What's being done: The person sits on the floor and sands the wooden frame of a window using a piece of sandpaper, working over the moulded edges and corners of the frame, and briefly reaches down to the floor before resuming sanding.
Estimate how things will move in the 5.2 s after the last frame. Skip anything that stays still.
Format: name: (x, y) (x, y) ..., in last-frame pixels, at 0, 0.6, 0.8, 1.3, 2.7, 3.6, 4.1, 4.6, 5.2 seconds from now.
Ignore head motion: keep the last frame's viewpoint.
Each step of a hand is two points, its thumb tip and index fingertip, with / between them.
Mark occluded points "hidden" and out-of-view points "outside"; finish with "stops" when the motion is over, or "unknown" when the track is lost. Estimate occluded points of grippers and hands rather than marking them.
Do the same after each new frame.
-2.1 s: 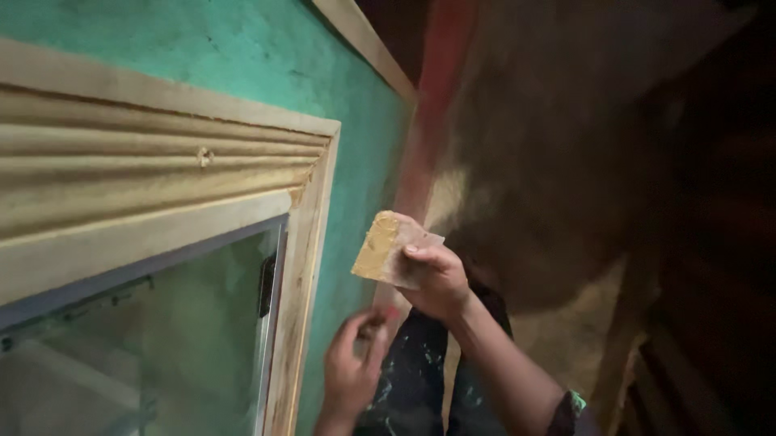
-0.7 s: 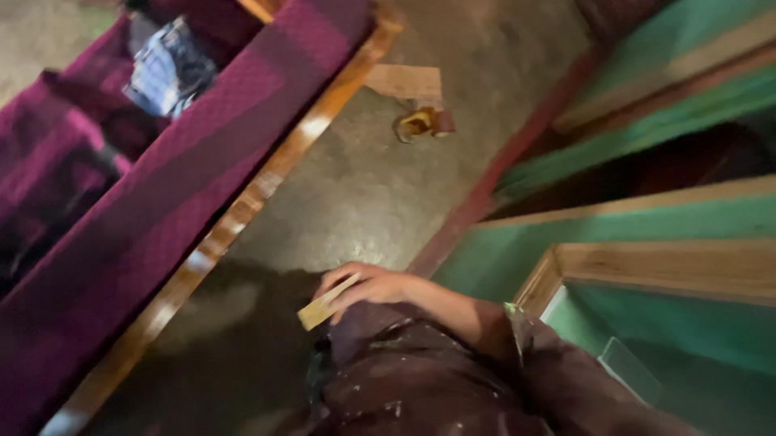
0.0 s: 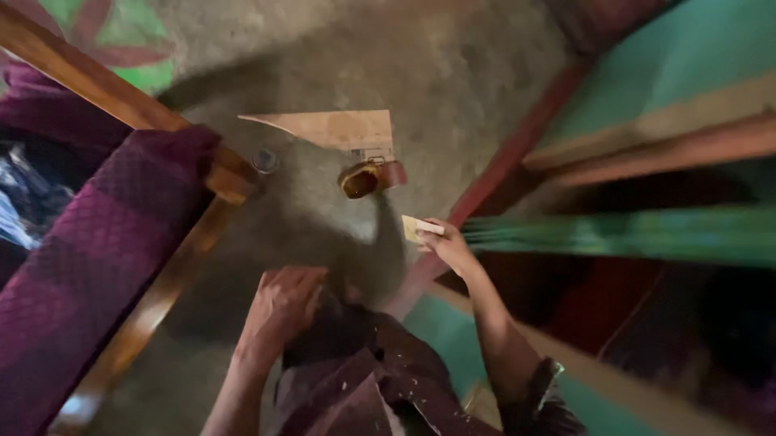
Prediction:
flat scraper blade with tan putty: (421, 229) (375, 75) (350, 81) (330, 125) outside outside outside outside outside
left hand: (319, 287)/(324, 269) (325, 114)/(319, 116) (319, 102)/(317, 105) (336, 127)/(335, 129) outside outside outside outside outside
right hand: (414, 226)/(407, 215) (361, 75)/(353, 72) (335, 84)/(329, 87) (326, 133)/(313, 133) outside outside outside outside outside

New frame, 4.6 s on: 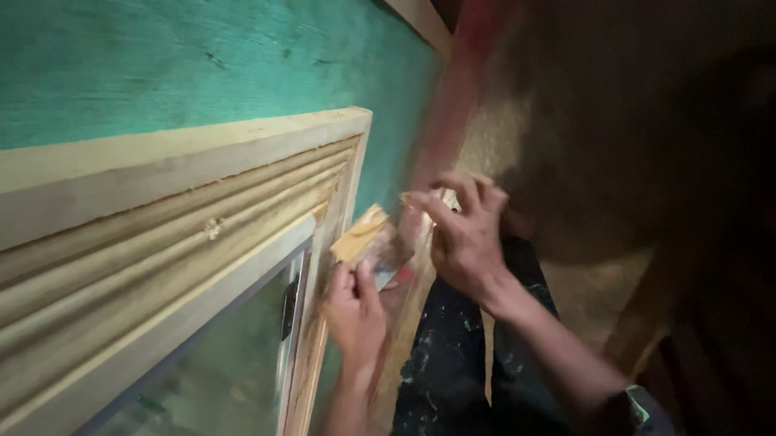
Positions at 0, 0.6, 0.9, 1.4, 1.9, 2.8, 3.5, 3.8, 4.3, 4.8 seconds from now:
flat scraper blade with tan putty: (372, 246) (350, 291) (350, 291) (349, 294) (350, 297) (346, 301) (344, 300) (350, 301) (350, 299) (346, 288)
left hand: (365, 264)/(368, 264) (342, 309)/(349, 294) (341, 310)/(349, 299) (341, 312)/(348, 299) (342, 316)/(345, 300) (338, 320)/(343, 303) (335, 319)/(340, 302) (341, 318)/(346, 302) (341, 318)/(347, 307) (337, 308)/(345, 295)
right hand: (448, 222)/(412, 198) (378, 176)/(373, 132) (374, 163)/(370, 124) (373, 170)/(368, 126) (380, 168)/(371, 120) (389, 165)/(379, 117) (374, 168)/(370, 114) (388, 162)/(387, 104) (382, 180)/(358, 136) (386, 170)/(372, 119)

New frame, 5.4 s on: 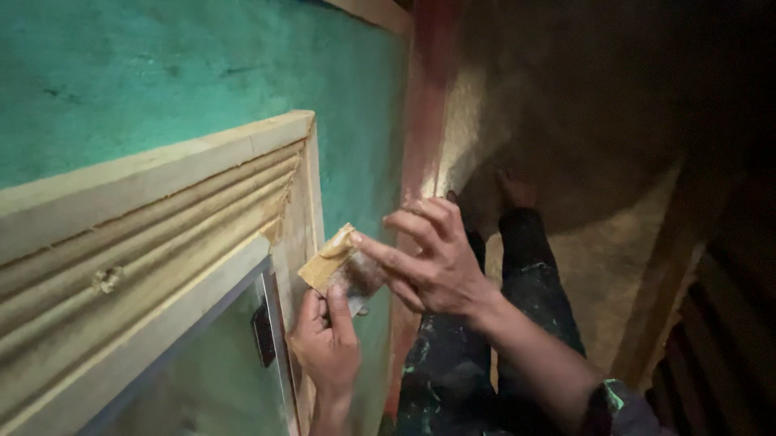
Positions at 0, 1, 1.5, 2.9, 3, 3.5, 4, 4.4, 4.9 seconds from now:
flat scraper blade with tan putty: (346, 269) (335, 295) (342, 294) (342, 310) (342, 309) (356, 274) (344, 282) (314, 316) (321, 314)
left hand: (337, 289)/(345, 285) (326, 317)/(335, 308) (333, 314)/(342, 303) (334, 329)/(342, 321) (334, 329)/(342, 321) (340, 296)/(346, 298) (334, 300)/(339, 304) (304, 339)/(304, 322) (308, 335)/(316, 326)
right hand: (377, 269)/(355, 242) (323, 176)/(309, 135) (334, 155)/(318, 111) (341, 195)/(313, 167) (346, 188)/(327, 144) (387, 273)/(367, 242) (374, 262)/(364, 215) (348, 179)/(317, 145) (331, 183)/(308, 146)

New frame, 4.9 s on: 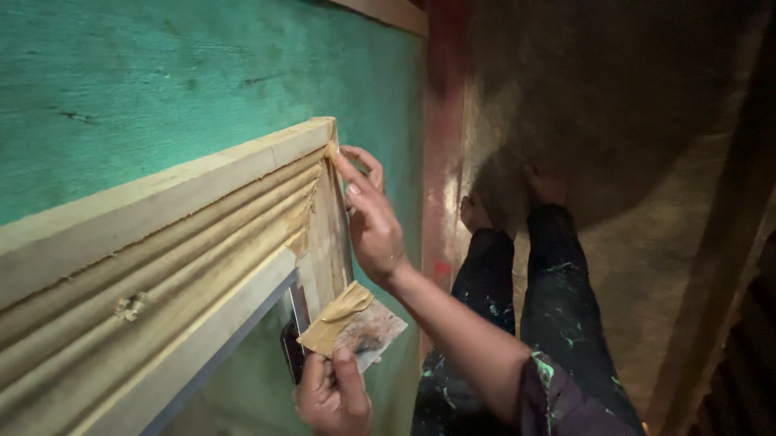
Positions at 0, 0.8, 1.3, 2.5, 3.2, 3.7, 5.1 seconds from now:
flat scraper blade with tan putty: (352, 327) (354, 327) (353, 329) (360, 326) (356, 326) (362, 269) (363, 287)
left hand: (340, 349)/(347, 339) (342, 350)/(346, 338) (341, 353)/(344, 339) (350, 349)/(354, 338) (345, 350)/(348, 335) (354, 294)/(364, 285) (363, 302)/(369, 302)
right hand: (357, 192)/(332, 156) (339, 213)/(321, 177) (346, 202)/(333, 159) (355, 203)/(325, 175) (349, 212)/(321, 183) (403, 262)/(372, 245) (417, 229)/(383, 212)

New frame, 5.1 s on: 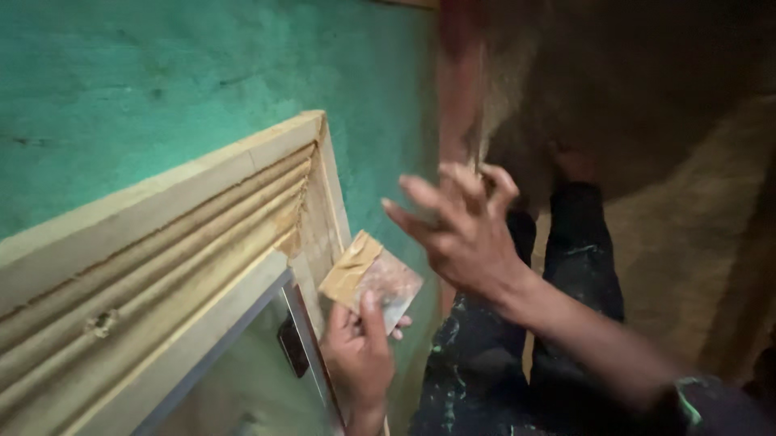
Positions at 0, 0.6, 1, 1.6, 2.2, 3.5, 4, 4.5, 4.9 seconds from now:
flat scraper blade with tan putty: (371, 281) (319, 334) (323, 327) (316, 337) (320, 340) (317, 352) stops
left hand: (372, 297)/(378, 296) (321, 351)/(313, 318) (324, 347)/(323, 321) (319, 353)/(317, 323) (320, 357)/(318, 328) (317, 372)/(319, 336) (317, 372)/(325, 338) (314, 374)/(317, 337) (319, 371)/(318, 336)
right hand: (424, 221)/(386, 206) (342, 207)/(316, 171) (329, 218)/(310, 172) (340, 229)/(316, 194) (338, 226)/(310, 207) (343, 241)/(307, 217) (346, 231)/(309, 205) (332, 245)/(303, 216) (349, 242)/(322, 206)

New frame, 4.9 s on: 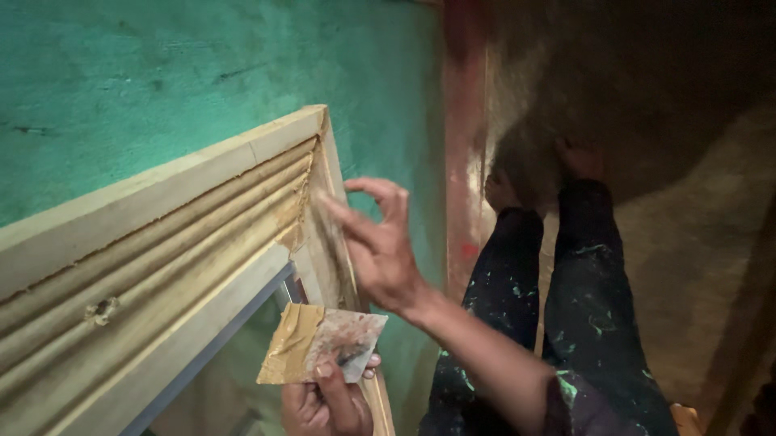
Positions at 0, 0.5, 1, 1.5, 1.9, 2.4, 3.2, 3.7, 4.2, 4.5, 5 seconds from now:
flat scraper blade with tan putty: (323, 345) (323, 346) (322, 342) (320, 344) (321, 347) (326, 342) (321, 340) (333, 341) (392, 280) (448, 188) (374, 109)
left hand: (322, 364)/(322, 331) (321, 364)/(329, 332) (320, 360)/(328, 327) (317, 364)/(322, 330) (320, 366)/(322, 331) (325, 359)/(324, 327) (320, 359)/(328, 325) (331, 362)/(327, 325) (388, 303)/(395, 300) (439, 205)/(441, 189) (458, 198)/(450, 194)
right hand: (352, 236)/(325, 199) (347, 203)/(326, 155) (371, 195)/(346, 154) (336, 207)/(320, 154) (341, 201)/(331, 141) (346, 202)/(326, 160) (355, 172)/(326, 125) (374, 127)/(325, 102) (418, 145)/(402, 135) (466, 213)/(451, 188) (405, 121)/(367, 100)

